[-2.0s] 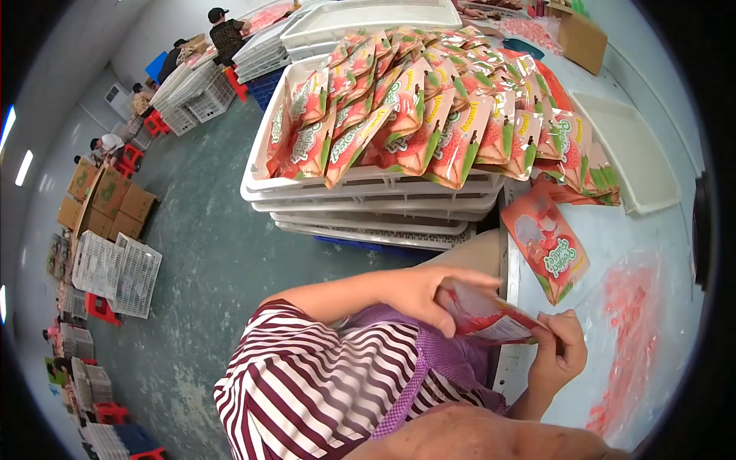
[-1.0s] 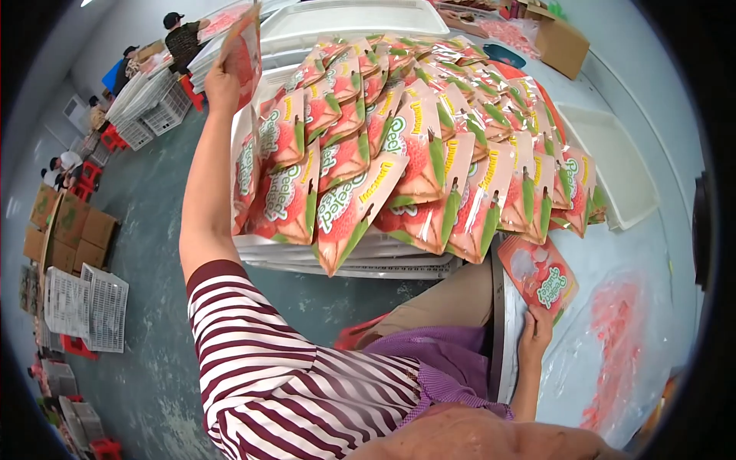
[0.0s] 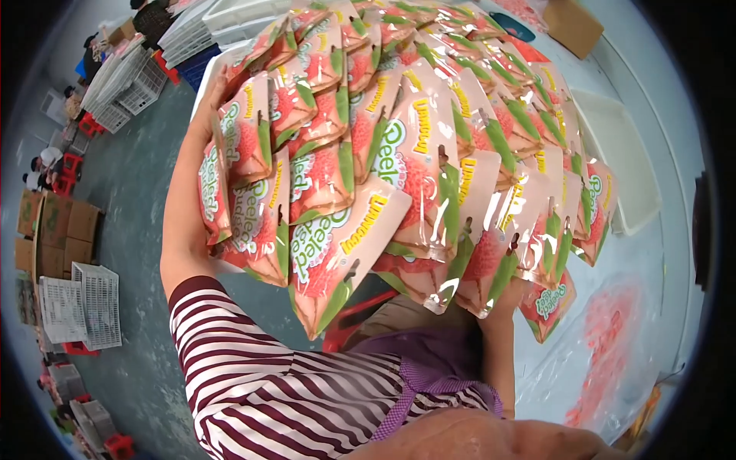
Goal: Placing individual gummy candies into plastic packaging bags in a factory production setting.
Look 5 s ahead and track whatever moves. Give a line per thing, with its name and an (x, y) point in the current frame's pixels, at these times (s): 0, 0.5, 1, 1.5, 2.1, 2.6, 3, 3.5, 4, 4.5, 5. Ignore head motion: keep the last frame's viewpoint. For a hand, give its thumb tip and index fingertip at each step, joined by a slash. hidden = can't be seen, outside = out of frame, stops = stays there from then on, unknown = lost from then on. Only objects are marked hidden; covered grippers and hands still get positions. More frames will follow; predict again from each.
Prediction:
pink lychee gummy pouch: (253, 52) (241, 60) (249, 53) (264, 39) (251, 58) hidden hidden hidden hidden hidden hidden
pink lychee gummy pouch: (547, 301) (547, 301) (547, 301) (547, 301) (547, 301) (547, 301) (536, 281) (545, 293) (543, 293) (548, 318) (552, 321)
right hand: (477, 273)/(492, 252) (512, 264)/(538, 249) (523, 229)/(525, 214) (515, 244)/(507, 225) (523, 250)/(516, 238) (508, 237)/(517, 224) (535, 318)/(562, 315) (551, 322)/(552, 318) (518, 339)/(522, 344) (517, 340)/(528, 356) (547, 345)/(548, 350)

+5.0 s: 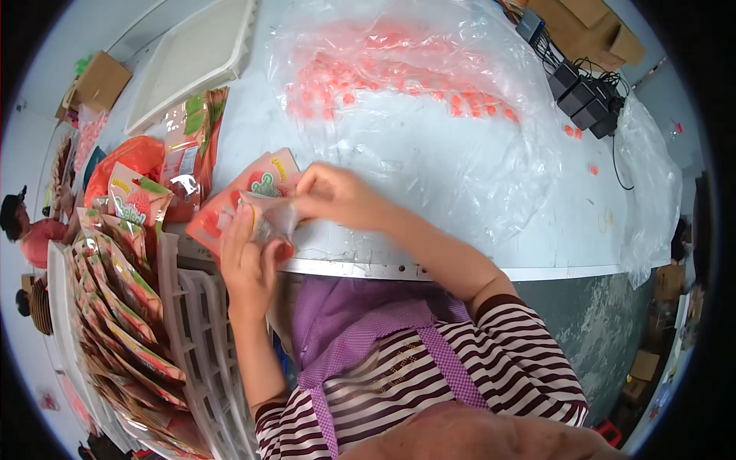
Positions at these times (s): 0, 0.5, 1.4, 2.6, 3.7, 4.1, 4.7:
pink lychee gummy pouch: (247, 224) (270, 231) (269, 224) stops
handful of wrapped red gummies: hidden hidden (403, 173) (397, 227) stops
left hand: (274, 242)/(264, 238) (264, 226)/(263, 226) (259, 222)/(256, 226) (263, 218)/(261, 221) stops
right hand: (304, 199)/(312, 194) (418, 55)/(414, 55) (415, 151)/(409, 135) (415, 198)/(408, 168) (427, 188)/(421, 170) (400, 197)/(390, 169) (401, 175)/(395, 153)

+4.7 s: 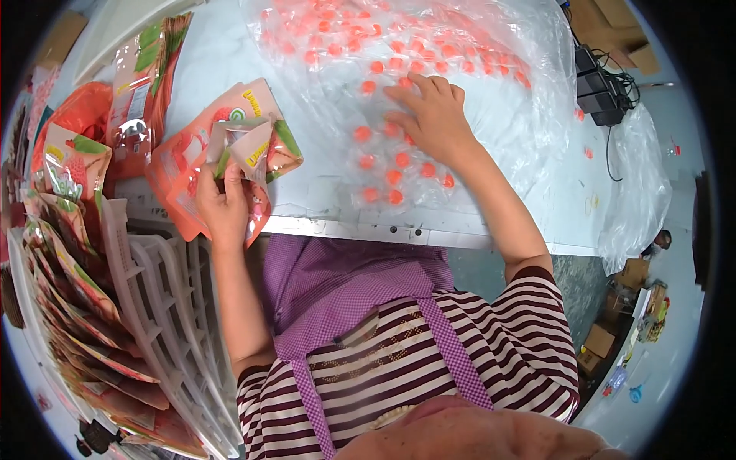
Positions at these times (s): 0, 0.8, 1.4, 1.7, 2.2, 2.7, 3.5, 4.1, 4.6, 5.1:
pink lychee gummy pouch: (239, 167) (239, 170) (238, 166) (238, 167) (238, 166) (238, 168) (239, 173) (267, 161) (274, 154) (277, 157)
handful of wrapped red gummies: hidden hidden (387, 125) (384, 123) (384, 123) (369, 124) (376, 134) (386, 99) (355, 111) (346, 117)
left hand: (230, 164)/(227, 163) (230, 165)/(226, 165) (229, 166)/(225, 165) (229, 165)/(225, 164) (229, 165)/(226, 166) (230, 165)/(227, 166) (240, 174)/(236, 170) (323, 164)/(319, 150) (330, 156)/(329, 147) (329, 158)/(325, 150)
right hand: (395, 119)/(390, 93) (377, 118)/(370, 91) (399, 111)/(391, 89) (420, 78)/(421, 58) (424, 102)/(421, 84) (360, 150)/(344, 102) (360, 148)/(366, 131) (403, 53)/(380, 71) (384, 84)/(357, 77) (349, 119)/(338, 105)

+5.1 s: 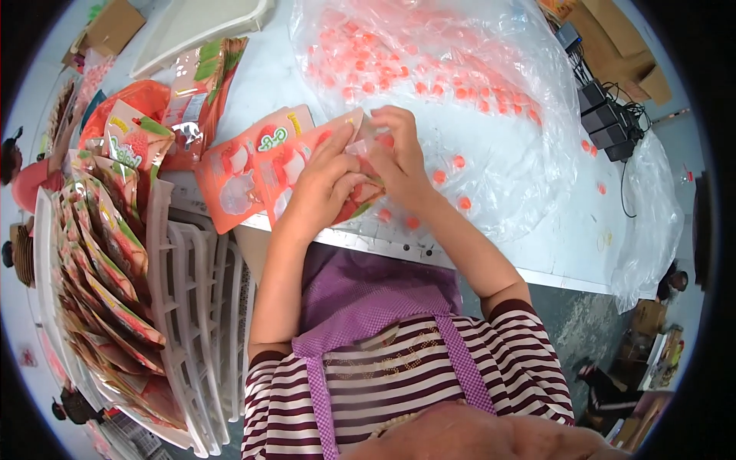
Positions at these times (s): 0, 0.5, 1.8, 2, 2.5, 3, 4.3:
pink lychee gummy pouch: (313, 170) (311, 195) (334, 192) (333, 193) (344, 181) (341, 203) (305, 320)
handful of wrapped red gummies: (435, 195) (435, 195) (391, 202) (385, 212) (435, 185) (382, 155) hidden
left hand: (356, 178)/(353, 171) (339, 191)/(337, 188) (321, 207)/(311, 197) (322, 214)/(310, 201) (346, 191)/(339, 190) (364, 193)/(361, 190) (313, 286)/(308, 292)
right hand: (375, 144)/(366, 132) (350, 237)/(343, 188) (378, 251)/(367, 204) (377, 244)/(374, 216) (424, 179)/(428, 183) (418, 154)/(395, 156) (331, 299)/(310, 283)

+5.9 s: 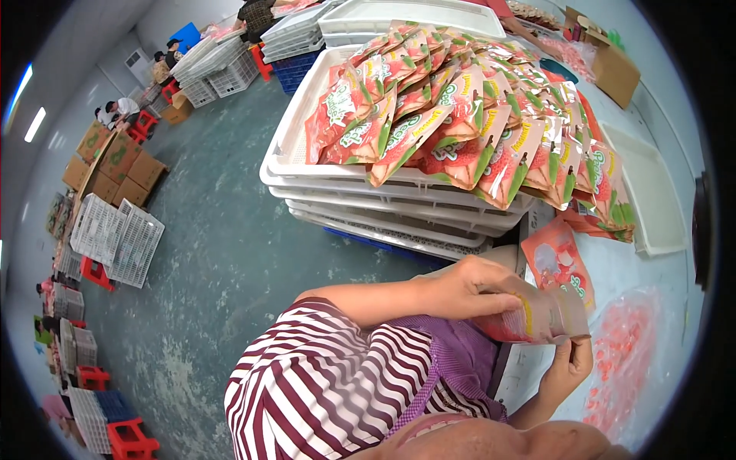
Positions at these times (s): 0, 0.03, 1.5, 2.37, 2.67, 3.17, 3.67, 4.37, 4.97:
pink lychee gummy pouch: (529, 313) (528, 315) (505, 321) (360, 107) (310, 44) hidden hidden hidden hidden
pink lychee gummy pouch: (558, 262) (558, 262) (558, 262) (558, 262) (558, 262) (557, 276) (553, 278) (555, 277) (558, 285)
stack of empty pink pouches: (558, 262) (558, 262) (558, 262) (558, 262) (558, 262) (558, 275) (558, 280) (569, 285) (601, 280)
left hand: (509, 310)/(522, 297) (509, 307)/(521, 295) (494, 322)/(511, 314) (322, 152)/(334, 138) (306, 62)/(303, 43) (303, 71)/(307, 45) (518, 303)/(543, 291) (523, 298)/(543, 284) (554, 279)/(547, 274)
right hand: (558, 334)/(560, 333) (558, 335)/(560, 334) (535, 337)/(531, 328) (564, 346)/(580, 322) (560, 343)/(569, 326) (575, 313)/(597, 302) (549, 323)/(588, 305) (576, 305)/(571, 308) (574, 299)/(568, 306)

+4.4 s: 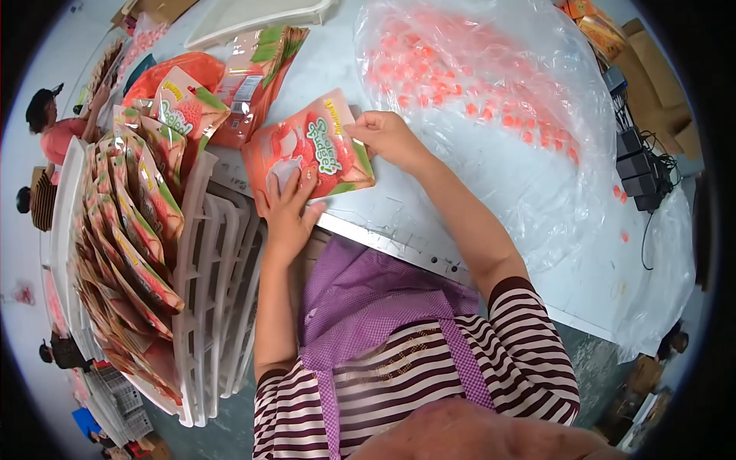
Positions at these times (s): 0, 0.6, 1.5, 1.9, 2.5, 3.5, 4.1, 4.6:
pink lychee gummy pouch: (311, 152) (313, 160) (346, 146) (348, 131) (290, 187) (344, 153) (311, 153) (315, 155)
stack of empty pink pouches: (311, 152) (295, 125) stops
left hand: (321, 204)/(310, 176) (296, 176)/(289, 186) (346, 193)/(316, 162) (317, 190)/(304, 176) (307, 256)/(316, 249) (377, 168)/(373, 160) (353, 171)/(351, 170) (356, 167)/(357, 167)
right hand: (344, 134)/(349, 138) (325, 153)/(335, 159) (321, 173)/(330, 164) (321, 191)/(349, 181) (342, 203)/(366, 181) (525, 101)/(531, 92) (478, 133)/(474, 118) (499, 205)/(501, 187)

